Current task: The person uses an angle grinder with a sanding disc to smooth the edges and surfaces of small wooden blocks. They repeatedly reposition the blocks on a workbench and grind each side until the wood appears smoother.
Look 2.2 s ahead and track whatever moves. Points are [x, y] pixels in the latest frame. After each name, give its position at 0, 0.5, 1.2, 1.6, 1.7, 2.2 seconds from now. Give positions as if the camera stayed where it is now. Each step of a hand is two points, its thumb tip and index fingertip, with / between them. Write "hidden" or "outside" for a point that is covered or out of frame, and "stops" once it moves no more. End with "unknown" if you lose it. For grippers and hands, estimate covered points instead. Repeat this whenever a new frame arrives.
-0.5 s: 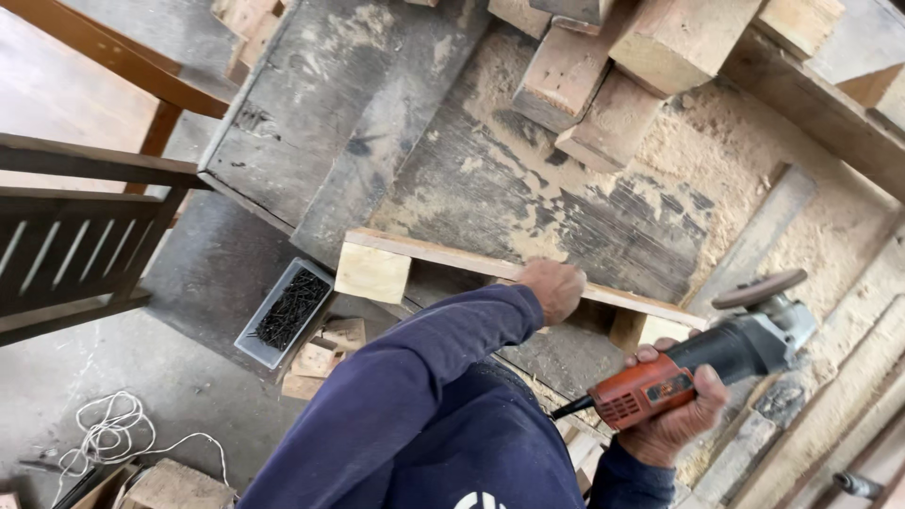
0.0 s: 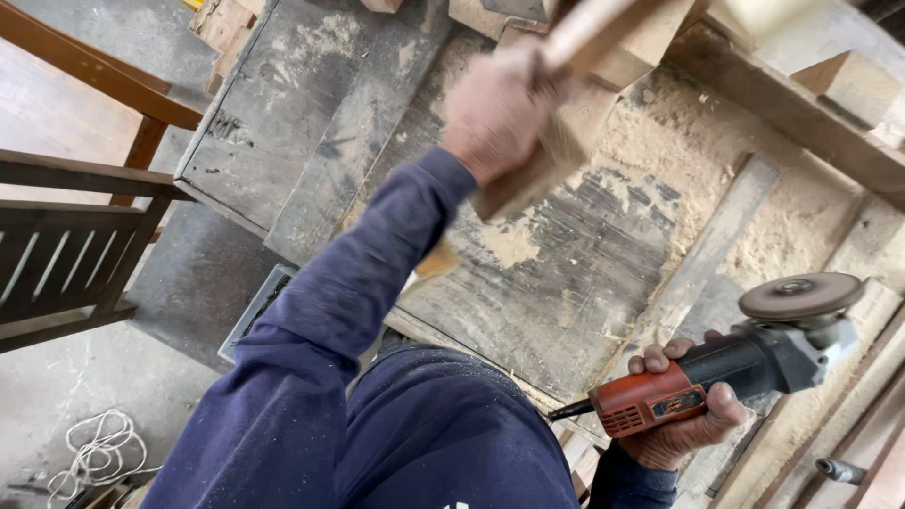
wooden plank with three blocks: [530, 127] [461, 228] [467, 246] [463, 290] [468, 287] [519, 249]
red and black angle grinder: [728, 368] [715, 359] [686, 331] [681, 338] [673, 333] [674, 335]
left hand: [562, 70]/[541, 75] [419, 262]/[408, 258] [461, 276]/[446, 214] [460, 346]/[466, 267] [467, 343]/[474, 268] [512, 291]/[521, 233]
right hand: [719, 384]/[712, 335] [715, 374]/[695, 336] [684, 350]/[671, 308] [683, 353]/[658, 318] [675, 352]/[655, 314] [669, 353]/[658, 314]

